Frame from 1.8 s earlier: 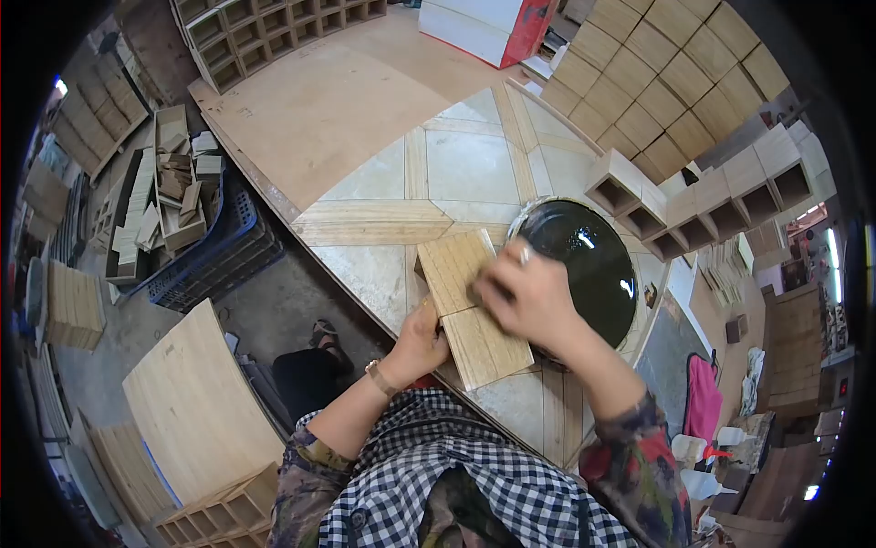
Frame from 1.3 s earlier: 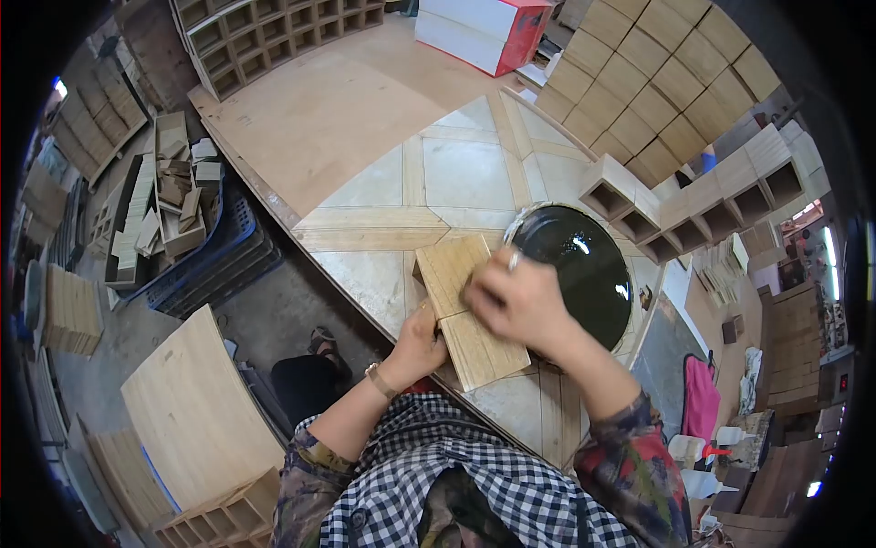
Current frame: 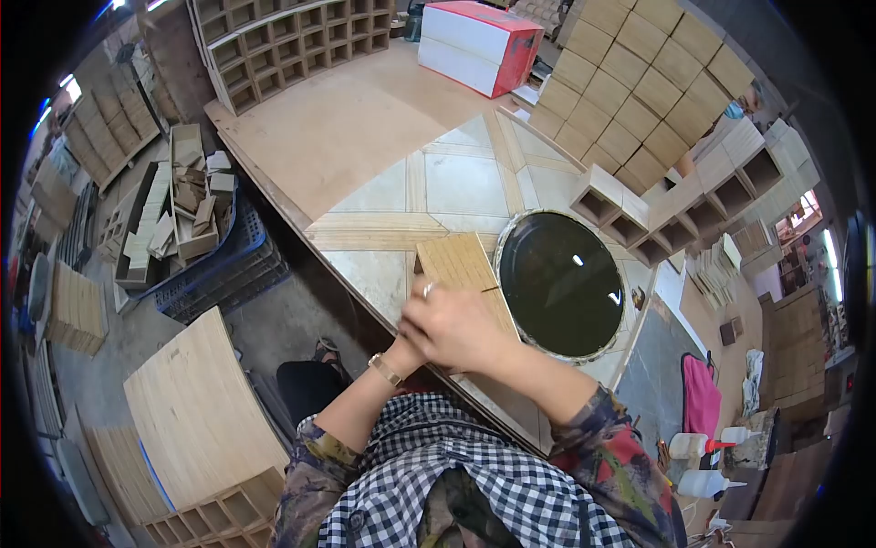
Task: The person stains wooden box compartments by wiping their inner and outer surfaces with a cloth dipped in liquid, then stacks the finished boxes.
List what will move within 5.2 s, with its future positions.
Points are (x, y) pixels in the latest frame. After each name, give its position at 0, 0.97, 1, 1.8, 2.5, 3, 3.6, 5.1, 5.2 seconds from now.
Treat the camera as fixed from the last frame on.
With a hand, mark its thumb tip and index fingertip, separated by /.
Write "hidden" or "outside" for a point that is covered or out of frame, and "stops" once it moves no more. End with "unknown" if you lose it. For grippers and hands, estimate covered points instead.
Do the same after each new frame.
dark olive staining cloth: (478, 327) (532, 259) (525, 251) (521, 299) (462, 311) (474, 277) (512, 346) (500, 248) (535, 285)
left hand: (446, 314)/(449, 285) (466, 300)/(479, 276) (462, 302)/(474, 278) (458, 326)/(446, 267) (463, 369)/(429, 295) (467, 370)/(434, 286) (469, 367)/(435, 287) (471, 297)/(483, 290) (470, 297)/(481, 290)
right hand: (404, 325)/(418, 315) (519, 250)/(525, 248) (513, 243)/(519, 241) (516, 284)/(524, 278) (448, 321)/(453, 308) (464, 277)/(473, 270) (506, 353)/(511, 345) (495, 247)/(504, 242) (512, 271)/(520, 269)

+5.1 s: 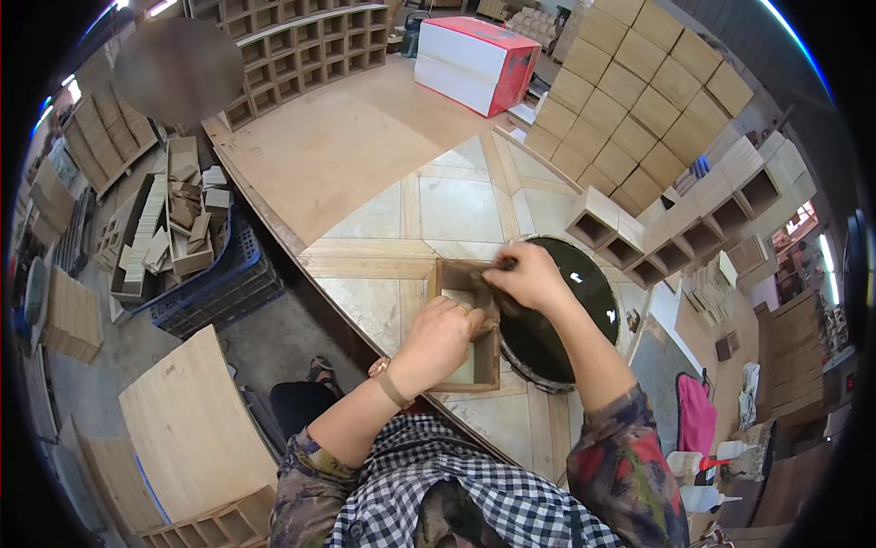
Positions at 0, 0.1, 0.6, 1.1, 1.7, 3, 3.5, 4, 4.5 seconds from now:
dark olive staining cloth: (494, 278) (528, 316) (453, 265) (292, 379) (351, 369) (540, 438) (567, 448) hidden hidden
pair of small wooden boxes: (464, 322) (462, 322) (257, 454) hidden hidden hidden hidden hidden hidden
left hand: (464, 330)/(476, 323) (463, 329)/(475, 322) (268, 452)/(243, 441) unknown
right hand: (489, 278)/(498, 272) (505, 303)/(514, 300) (430, 243)/(431, 241) (274, 370)/(270, 359) (316, 345)/(319, 335) (536, 427)/(540, 420) (568, 428)/(570, 423) (573, 421)/(573, 416) (579, 415)/(580, 413)

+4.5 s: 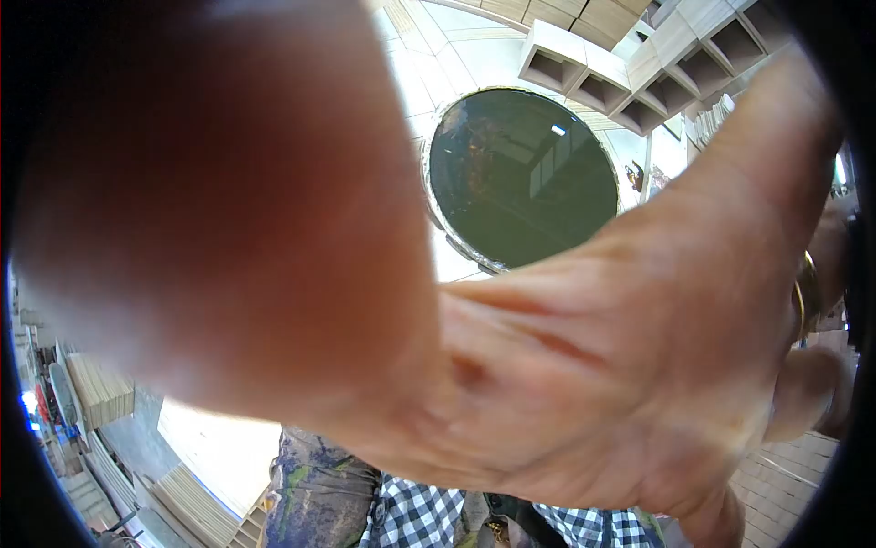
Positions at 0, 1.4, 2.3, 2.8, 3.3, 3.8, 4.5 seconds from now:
dark olive staining cloth: hidden (569, 336) (682, 210) (693, 185) (714, 194) (734, 202) (755, 241)
pair of small wooden boxes: (575, 68) hidden (557, 64) (533, 55) (580, 34) (682, 93) (668, 29)
right hand: (579, 324)/(581, 320) (571, 315)/(574, 309) (685, 186)/(683, 187) (704, 163)/(703, 163) (732, 109)/(734, 111) (764, 190)/(762, 187) (772, 232)/(771, 227)

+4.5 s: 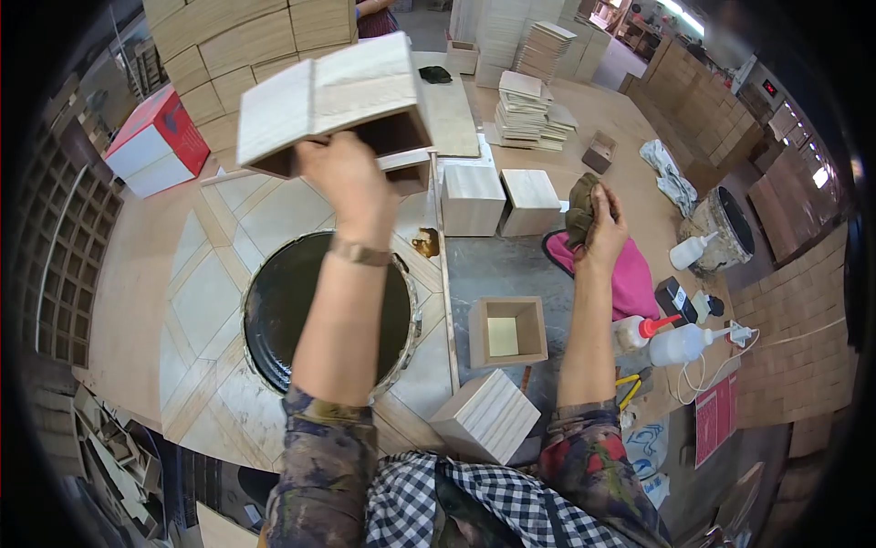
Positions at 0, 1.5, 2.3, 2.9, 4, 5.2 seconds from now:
dark olive staining cloth: (582, 212) (415, 228) (455, 512) (401, 413) (170, 397) (212, 434)
pair of small wooden boxes: (333, 110) (229, 408) (230, 405) (237, 402) stops
left hand: (340, 126)/(329, 115) (230, 420)/(224, 408) (227, 416)/(223, 403) (237, 417)/(230, 401) stops
right hand: (596, 187)/(595, 181) (412, 216)/(423, 212) (449, 500)/(447, 483) (393, 395)/(394, 383) (167, 395)/(167, 388) (207, 433)/(207, 424)

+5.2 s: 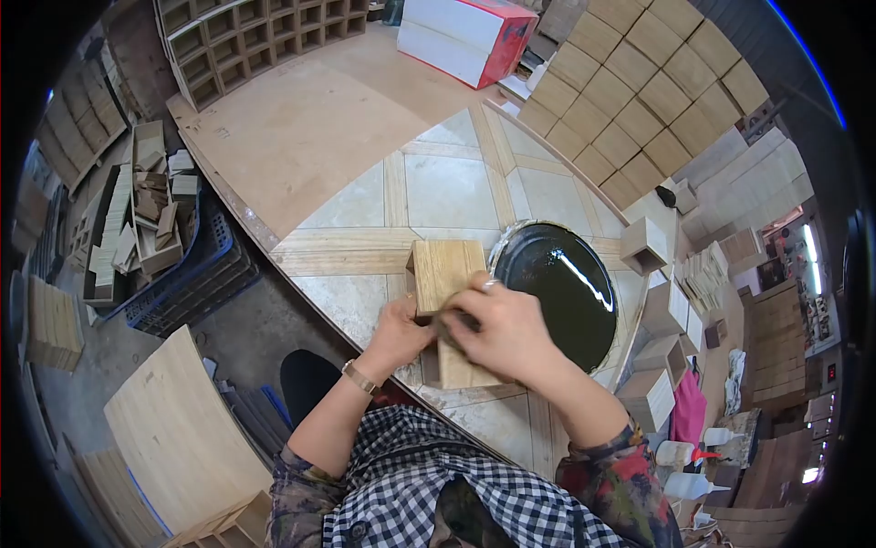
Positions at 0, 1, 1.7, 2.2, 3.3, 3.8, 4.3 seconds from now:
dark olive staining cloth: (454, 323) (431, 243) (427, 312) (538, 399) (501, 348) hidden hidden
pair of small wooden boxes: (453, 312) (459, 309) (448, 306) (449, 306) (466, 336) hidden hidden
left hand: (441, 322)/(443, 303) (447, 323)/(440, 305) (441, 324)/(439, 307) (444, 316)/(439, 298) (451, 328)/(460, 317) (430, 309)/(454, 304) (446, 321)/(456, 308)
right hand: (449, 319)/(455, 310) (427, 233)/(435, 229) (426, 301)/(431, 293) (529, 384)/(533, 377) (496, 334)/(505, 324) (446, 380)/(453, 365) (450, 393)/(463, 381)

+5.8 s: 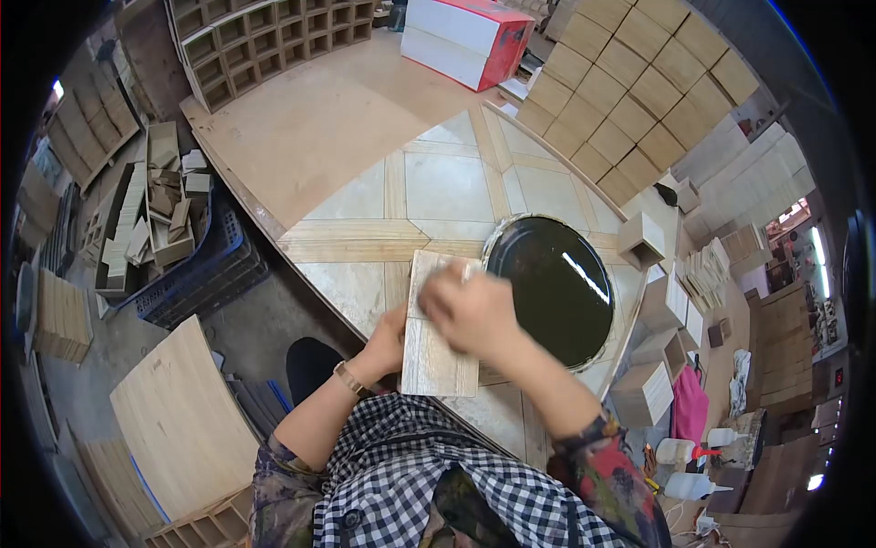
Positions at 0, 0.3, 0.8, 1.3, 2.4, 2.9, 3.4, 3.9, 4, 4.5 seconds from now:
dark olive staining cloth: (435, 296) (430, 341) (453, 327) (405, 261) (439, 252) (389, 325) (405, 330) (503, 350) (527, 349) (528, 317)
pair of small wooden boxes: (443, 322) (443, 322) (437, 323) (437, 323) (436, 320) (436, 323) (435, 320) (436, 321) (436, 319) (448, 287)
left hand: (435, 336)/(431, 307) (436, 336)/(435, 312) (425, 330)/(424, 310) (426, 335)/(424, 319) (430, 332)/(427, 312) (422, 331)/(418, 303) (426, 337)/(428, 312) (430, 333)/(428, 314) (427, 324)/(425, 308) (430, 263)/(447, 267)
right hand: (430, 304)/(437, 296) (430, 347)/(434, 341) (444, 318)/(451, 312) (403, 258)/(410, 254) (434, 238)/(441, 236) (377, 319)/(384, 308) (399, 325)/(405, 319) (501, 350)/(504, 346) (527, 337)/(532, 332) (527, 291)/(534, 285)

